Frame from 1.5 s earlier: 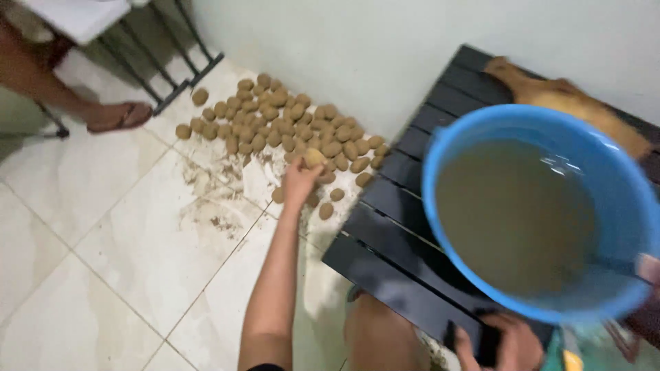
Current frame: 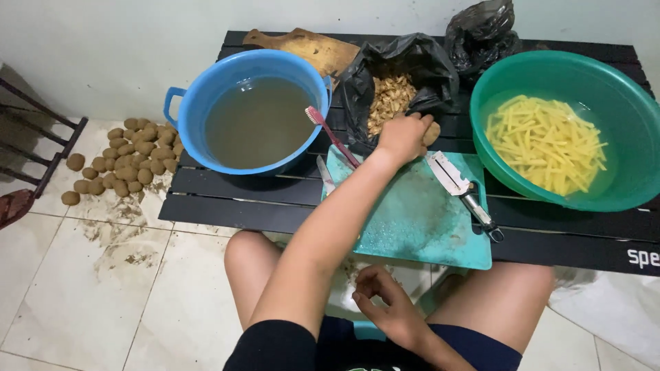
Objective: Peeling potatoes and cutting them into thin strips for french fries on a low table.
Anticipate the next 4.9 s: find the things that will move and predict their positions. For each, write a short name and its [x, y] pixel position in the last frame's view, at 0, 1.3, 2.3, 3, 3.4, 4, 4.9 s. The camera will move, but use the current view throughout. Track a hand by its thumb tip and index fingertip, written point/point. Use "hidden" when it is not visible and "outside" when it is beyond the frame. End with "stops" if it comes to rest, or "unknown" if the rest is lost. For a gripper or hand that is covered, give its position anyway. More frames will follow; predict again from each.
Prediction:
small brown potato: [430, 133] hidden hidden hidden [370, 121] stops
large brown potato: hidden hidden hidden [279, 188] [242, 165] [351, 134] [374, 121]
yellowish-brown potato: hidden hidden hidden hidden [250, 186] [330, 111] [361, 148]
left hand: [419, 147]/[427, 120] [283, 143]/[283, 138] [303, 173]/[295, 150] [292, 180]/[277, 177] [245, 179]/[237, 157] [346, 167]/[345, 116] [366, 148]/[378, 132]
right hand: [358, 298]/[356, 285] [429, 269]/[440, 256] unknown

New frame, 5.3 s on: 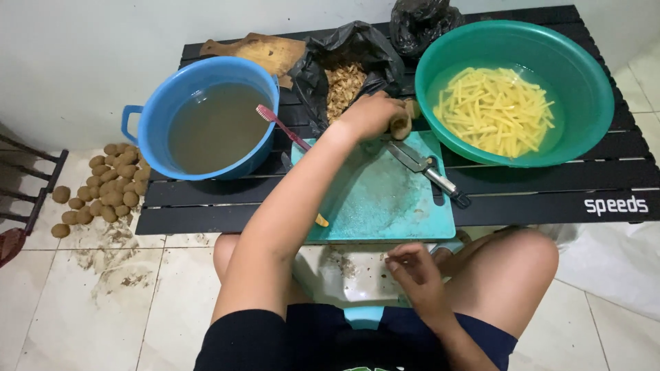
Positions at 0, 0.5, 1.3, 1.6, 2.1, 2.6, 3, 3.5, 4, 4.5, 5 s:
yellowish-brown potato: [399, 126] [374, 121] [210, 87] [217, 106] [225, 130] [227, 133] [228, 134] [216, 133] [217, 129] [217, 134] [207, 130]
left hand: [390, 124]/[398, 123] [373, 134]/[376, 113] [209, 77]/[213, 74] [215, 123]/[214, 121] [213, 116]/[224, 122] [227, 130]/[233, 128] [223, 118]/[229, 124] [221, 123]/[216, 124] [228, 128]/[221, 129] [225, 142]/[219, 130] [217, 136]/[207, 120]
right hand: [391, 269]/[396, 256] [424, 252]/[428, 240] [380, 229]/[386, 215] [343, 237]/[345, 224] [342, 231]/[345, 219] [332, 224]/[334, 211] [325, 221]/[328, 208] [323, 219]/[325, 207] [296, 158]/[299, 151] [295, 152]/[303, 133] [297, 147]/[296, 138]

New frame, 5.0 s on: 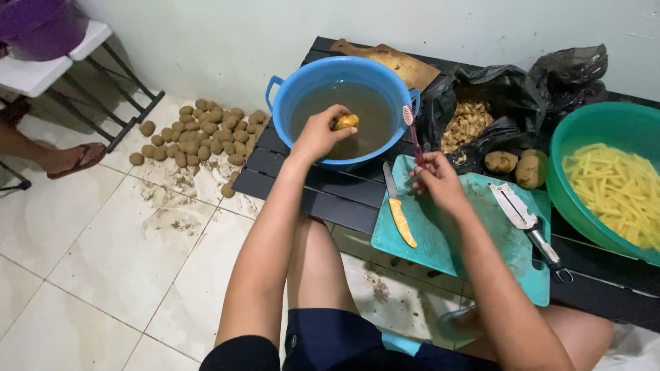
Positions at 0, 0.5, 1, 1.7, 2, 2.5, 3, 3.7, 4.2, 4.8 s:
pink toothbrush: [416, 141] [412, 106] [385, 122] [363, 130] [362, 131] [367, 139] stops
left hand: [353, 132]/[348, 114] [351, 129]/[341, 109] [347, 142]/[335, 124] [353, 130]/[333, 106] [356, 136]/[335, 113] [355, 131]/[332, 114] [357, 128]/[338, 110] [356, 138]/[343, 118] [346, 129]/[331, 107] [351, 136]/[339, 114]
right hand: [419, 167]/[419, 158] [425, 135]/[424, 116] [399, 124]/[385, 111] [373, 158]/[365, 134] [372, 157]/[364, 136] [376, 164]/[368, 145] [378, 165]/[372, 146] [383, 163]/[377, 147] [382, 166]/[375, 150] [380, 161]/[373, 147]

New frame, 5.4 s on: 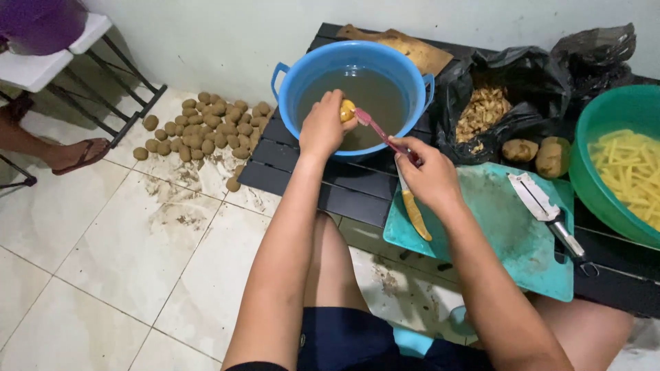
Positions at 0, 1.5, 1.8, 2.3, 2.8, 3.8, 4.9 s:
left hand: [358, 122]/[343, 105] [358, 127]/[348, 100] [360, 126]/[348, 100] [360, 127]/[348, 101] [360, 128]/[349, 102] [363, 130]/[352, 102] [368, 131]/[354, 105]
right hand: [400, 161]/[393, 145] [408, 155]/[399, 138] [405, 154]/[395, 138] [411, 154]/[400, 139] [411, 152]/[400, 138] [410, 152]/[401, 135] [394, 151]/[386, 137]

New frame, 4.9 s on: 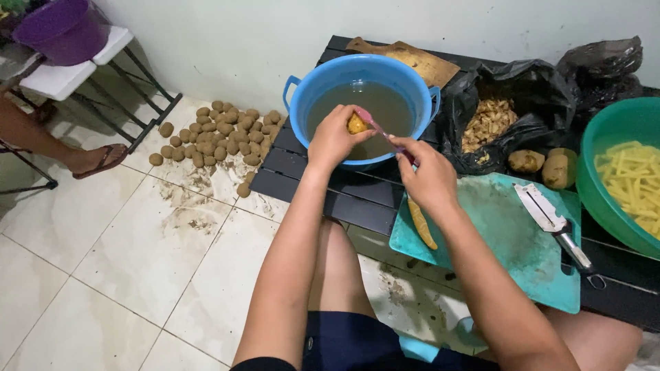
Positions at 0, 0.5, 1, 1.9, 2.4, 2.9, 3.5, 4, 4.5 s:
yellowish-brown potato: [357, 124] [356, 121] [355, 119] [360, 126] [361, 129] [363, 129] [362, 130] [360, 134] [366, 135]
pink toothbrush: [386, 135] [386, 141] [385, 133] [385, 147] [381, 148] [386, 146] [385, 139] [406, 136] [401, 136]
left hand: [375, 139]/[361, 114] [372, 138]/[351, 104] [370, 136]/[337, 94] [370, 144]/[348, 97] [368, 147]/[349, 96] [370, 146]/[351, 99] [370, 147]/[351, 99] [367, 151]/[358, 121] [374, 137]/[370, 130]
right hand: [399, 159]/[392, 145] [400, 163]/[393, 147] [397, 158]/[391, 143] [398, 170]/[390, 154] [392, 170]/[385, 155] [401, 168]/[394, 152] [397, 162]/[391, 147] [417, 159]/[411, 144] [416, 158]/[408, 145]

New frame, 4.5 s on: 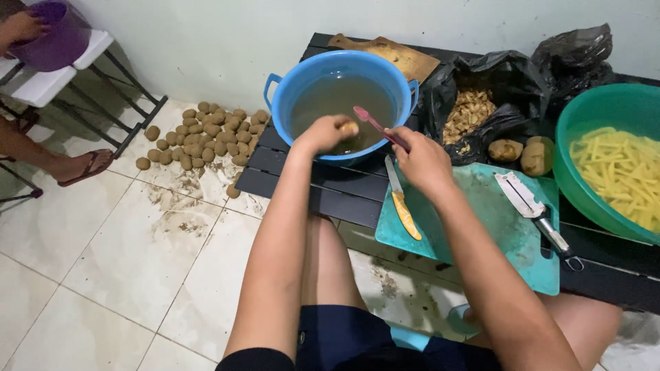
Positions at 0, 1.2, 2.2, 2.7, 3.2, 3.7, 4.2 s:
yellowish-brown potato: [349, 129] [337, 108] [340, 109] [339, 111] [343, 114] [337, 114] [334, 117]
pink toothbrush: [382, 129] [357, 130] [364, 125] [356, 129] [356, 123] [350, 127] [345, 132]
left hand: [356, 131]/[352, 124] [324, 90]/[333, 97] [332, 90]/[335, 97] [334, 93]/[337, 100] [338, 96]/[340, 101] [330, 94]/[335, 101] [325, 90]/[335, 103]
right hand: [397, 149]/[388, 137] [366, 156]/[360, 139] [373, 154]/[369, 136] [361, 153]/[358, 138] [359, 148]/[355, 133] [355, 154]/[351, 138] [355, 155]/[350, 142]

